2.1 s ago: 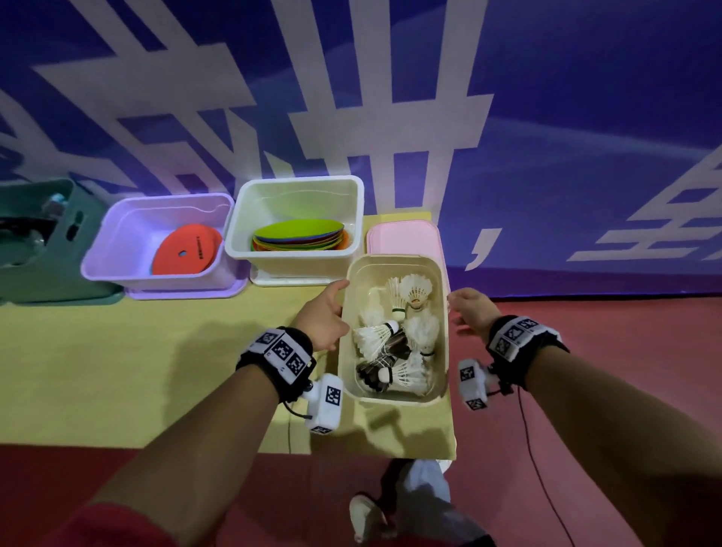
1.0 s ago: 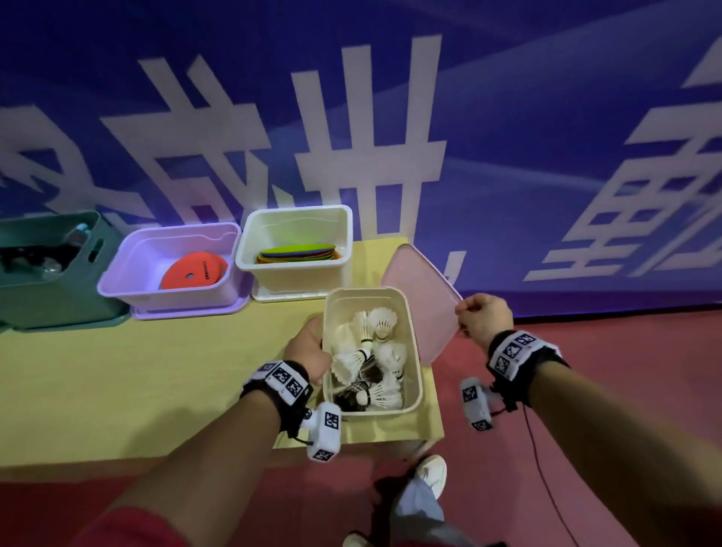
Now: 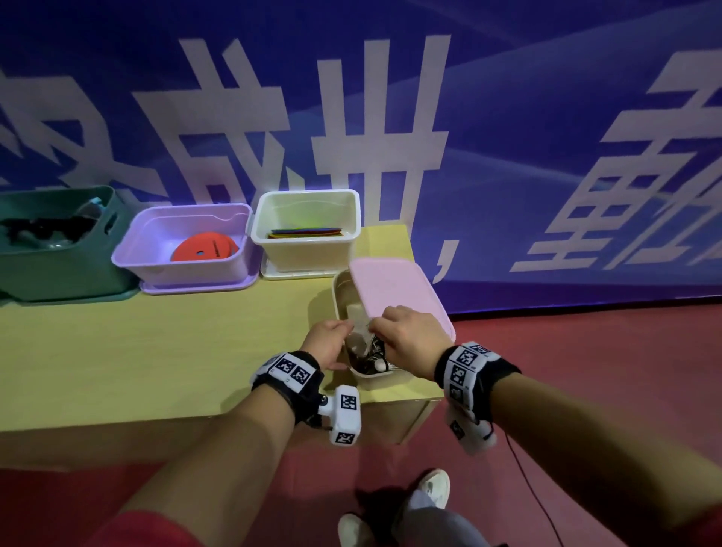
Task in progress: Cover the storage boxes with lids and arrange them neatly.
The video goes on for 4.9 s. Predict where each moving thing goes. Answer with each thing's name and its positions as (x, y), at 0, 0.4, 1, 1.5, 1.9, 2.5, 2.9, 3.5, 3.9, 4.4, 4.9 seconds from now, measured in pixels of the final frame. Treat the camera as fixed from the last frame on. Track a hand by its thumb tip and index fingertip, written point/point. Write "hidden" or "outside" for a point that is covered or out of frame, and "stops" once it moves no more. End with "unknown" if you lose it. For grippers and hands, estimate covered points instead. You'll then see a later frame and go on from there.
beige shuttlecock box: (357, 327) (361, 368) (383, 379) hidden hidden hidden hidden hidden hidden hidden hidden
pink lid: (400, 293) (379, 303) (379, 319) (381, 322) (382, 322) (381, 323) (379, 325) (377, 327) (380, 322) (382, 321) (394, 290)
left hand: (352, 320)/(354, 324) (351, 327)/(351, 332) (347, 344)/(339, 344) (345, 357)/(343, 354) (346, 357)/(342, 353) (341, 321)/(337, 319) (336, 297)/(334, 291) (336, 297)/(323, 283) (352, 331)/(342, 305) (372, 369)/(346, 310) (383, 326)/(364, 276)
right hand: (389, 343)/(377, 333) (372, 351)/(362, 339) (429, 342)/(432, 347) (431, 351)/(427, 349) (433, 353)/(433, 349) (417, 310)/(418, 299) (409, 284)/(406, 278) (410, 284)/(400, 261) (414, 325)/(407, 293) (418, 361)/(413, 303) (426, 323)/(426, 275)

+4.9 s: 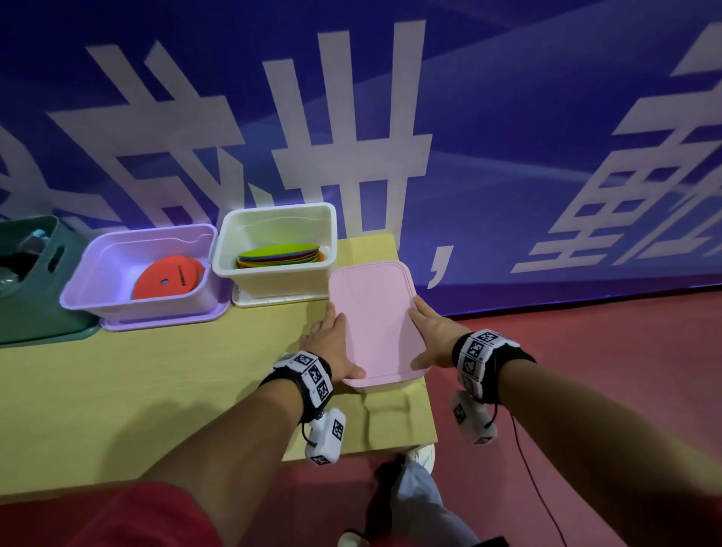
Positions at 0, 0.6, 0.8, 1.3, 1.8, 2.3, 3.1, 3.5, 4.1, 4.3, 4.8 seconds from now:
pink lid: (377, 323) (382, 278) (379, 266) (377, 257) (376, 244) stops
white storage box: (278, 250) (278, 250) (278, 250) (278, 250) (278, 250) (278, 250) (290, 248) (290, 267) (289, 318) (291, 340) (289, 357)
white lid with handle: (279, 301) (279, 301) (279, 301) (279, 301) (279, 301) (279, 301) (281, 301) (284, 321) (286, 378) (289, 401) (291, 415)
left hand: (362, 372)/(340, 311) (367, 315)/(349, 262) (364, 299)/(349, 252) (381, 302)/(365, 260) (376, 282)/(363, 260) (291, 294)/(298, 290) (244, 325)/(248, 301) (238, 345)/(246, 320) (232, 410)/(240, 382) (230, 435)/(241, 406) (209, 444)/(215, 427)
right hand: (412, 366)/(412, 305) (406, 300)/(413, 252) (403, 285)/(409, 240) (403, 270)/(403, 234) (404, 269)/(396, 250) (333, 271)/(317, 266) (313, 319)/(313, 293) (314, 341)/(314, 315) (322, 403)/(317, 376) (326, 427)/(321, 401) (350, 416)/(343, 407)

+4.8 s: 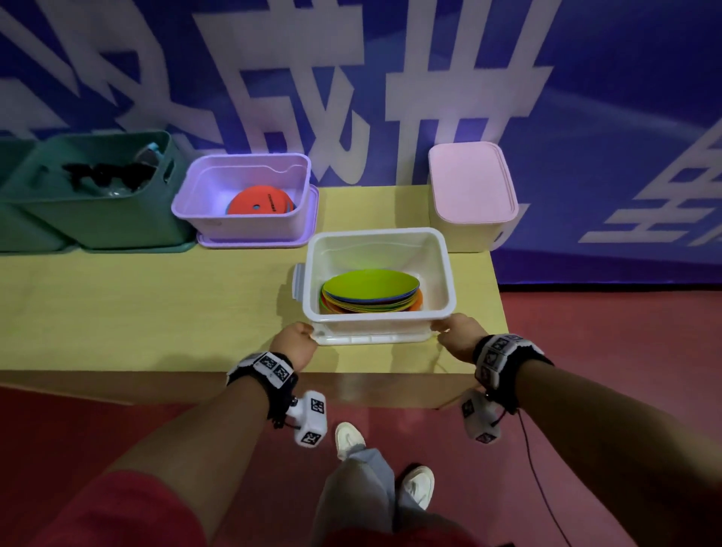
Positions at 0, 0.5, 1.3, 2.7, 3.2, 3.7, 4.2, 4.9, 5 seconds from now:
white storage box: (378, 282) (380, 280) (368, 235) stops
white lid with handle: (372, 337) (372, 330) (372, 330) (371, 314) (375, 308) (377, 299) (375, 293) (386, 242) (395, 238)
left hand: (312, 343)/(313, 333) (314, 307)/(309, 305) (302, 255)/(294, 238) (308, 317)/(308, 309) (300, 304)/(303, 307) (315, 292)/(319, 277) (295, 296)/(292, 279) (313, 243)/(317, 251) (324, 237)/(329, 246)
right hand: (444, 335)/(433, 329) (467, 306)/(450, 306) (436, 249)/(440, 241) (430, 322)/(432, 317) (438, 309)/(436, 314) (441, 308)/(440, 306) (418, 276)/(429, 274) (450, 243)/(446, 215) (453, 244)/(452, 212)

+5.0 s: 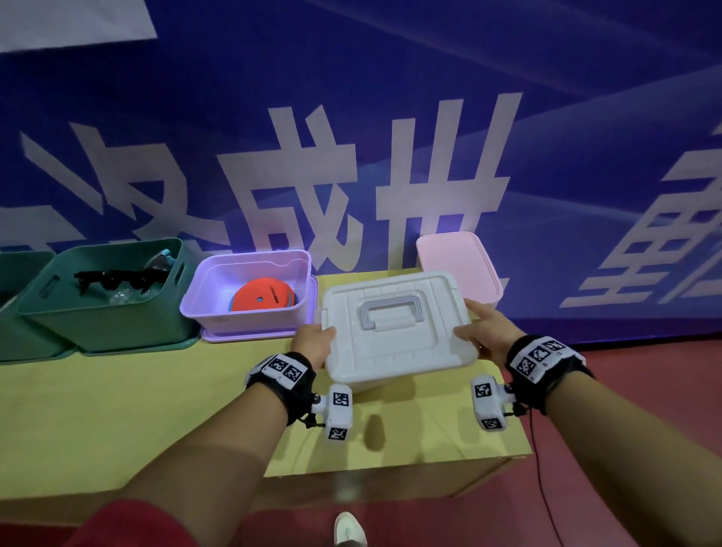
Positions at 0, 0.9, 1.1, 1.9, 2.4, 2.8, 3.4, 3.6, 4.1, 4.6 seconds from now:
white storage box: (378, 385) (381, 383) (381, 383) (369, 380) (435, 369) (436, 371) (380, 384) (378, 384) (387, 387) (390, 385)
white lid with handle: (397, 326) (405, 317) (406, 321) (390, 332) (382, 333) (383, 336) (383, 337) (384, 337) stops
left hand: (333, 332)/(338, 340) (327, 343)/(327, 320) (314, 346)/(321, 327) (329, 333)/(334, 352) (328, 342)/(329, 353) (329, 338)/(324, 349) (326, 343)/(320, 320) (327, 346)/(319, 322) (329, 345)/(326, 330) (370, 363)/(353, 341)
right hand: (453, 332)/(448, 302) (462, 328)/(461, 308) (462, 332)/(463, 312) (446, 340)/(448, 318) (440, 336)/(442, 323) (445, 339)/(446, 328) (394, 347)/(387, 318) (394, 349)/(387, 320) (401, 370)/(397, 327) (405, 384)/(396, 327)

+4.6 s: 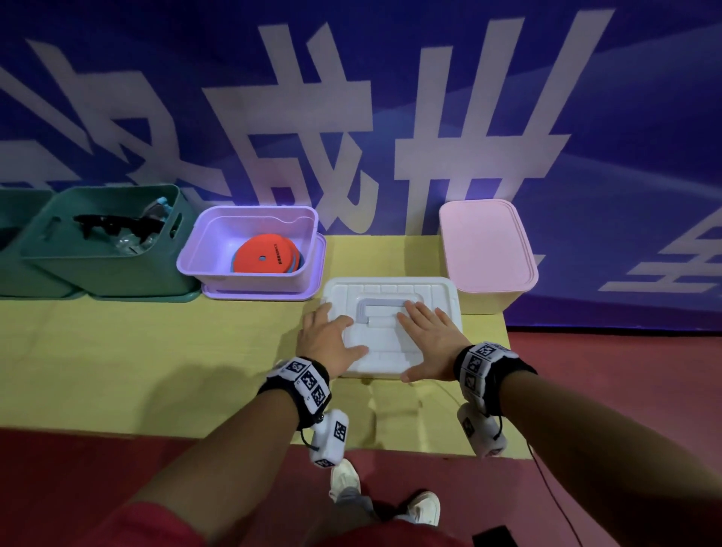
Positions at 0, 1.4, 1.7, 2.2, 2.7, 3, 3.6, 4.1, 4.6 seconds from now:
white storage box: (384, 377) (373, 280) (372, 274) (376, 271) (365, 272) stops
white lid with handle: (389, 325) (380, 240) (380, 234) (382, 232) stops
purple storage box: (250, 248) (250, 248) (250, 248) (250, 248) (250, 248) (255, 248) (267, 252) (262, 284) (256, 336)
purple lid with handle: (262, 294) (262, 294) (262, 294) (262, 294) (262, 294) (262, 294) (266, 298) (277, 335) (275, 386)
left hand: (365, 348)/(351, 320) (358, 269)/(349, 238) (359, 261)/(350, 231) (360, 256)/(351, 230) (288, 260)/(290, 262) (229, 278)/(247, 266) (211, 282)/(231, 281) (204, 321)/(224, 321) (196, 393)/(212, 386)
right hand: (401, 376)/(400, 310) (395, 277)/(391, 248) (396, 268)/(392, 242) (395, 265)/(393, 237) (349, 241)/(352, 222) (283, 253)/(284, 242) (285, 294)/(270, 290) (277, 322)/(272, 323) (257, 396)/(270, 388)

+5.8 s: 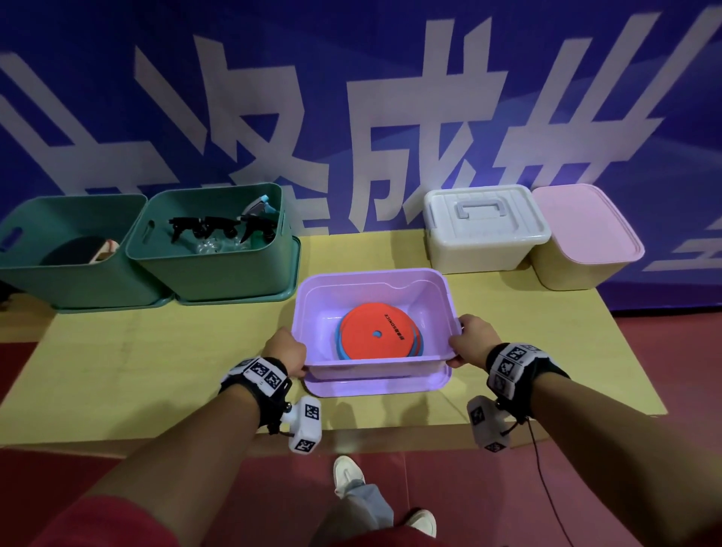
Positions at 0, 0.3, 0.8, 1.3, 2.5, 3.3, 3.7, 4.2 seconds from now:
purple storage box: (376, 323) (369, 276) (364, 253) (371, 272) stops
purple lid with handle: (377, 386) (377, 386) (377, 386) (377, 356) (377, 331) (372, 307) (374, 306) (376, 293)
left hand: (293, 350)/(299, 341) (294, 313)/(303, 306) (296, 302)/(301, 292) (307, 319)/(309, 339) (294, 339)/(300, 351) (298, 290)/(294, 284) (295, 287)/(292, 288) (306, 282)/(305, 267)
right hand: (459, 340)/(449, 337) (450, 307)/(441, 305) (442, 294)/(433, 286) (435, 316)/(434, 324) (452, 341)/(454, 343) (450, 282)/(451, 274) (441, 285)/(446, 268) (433, 269)/(433, 254)

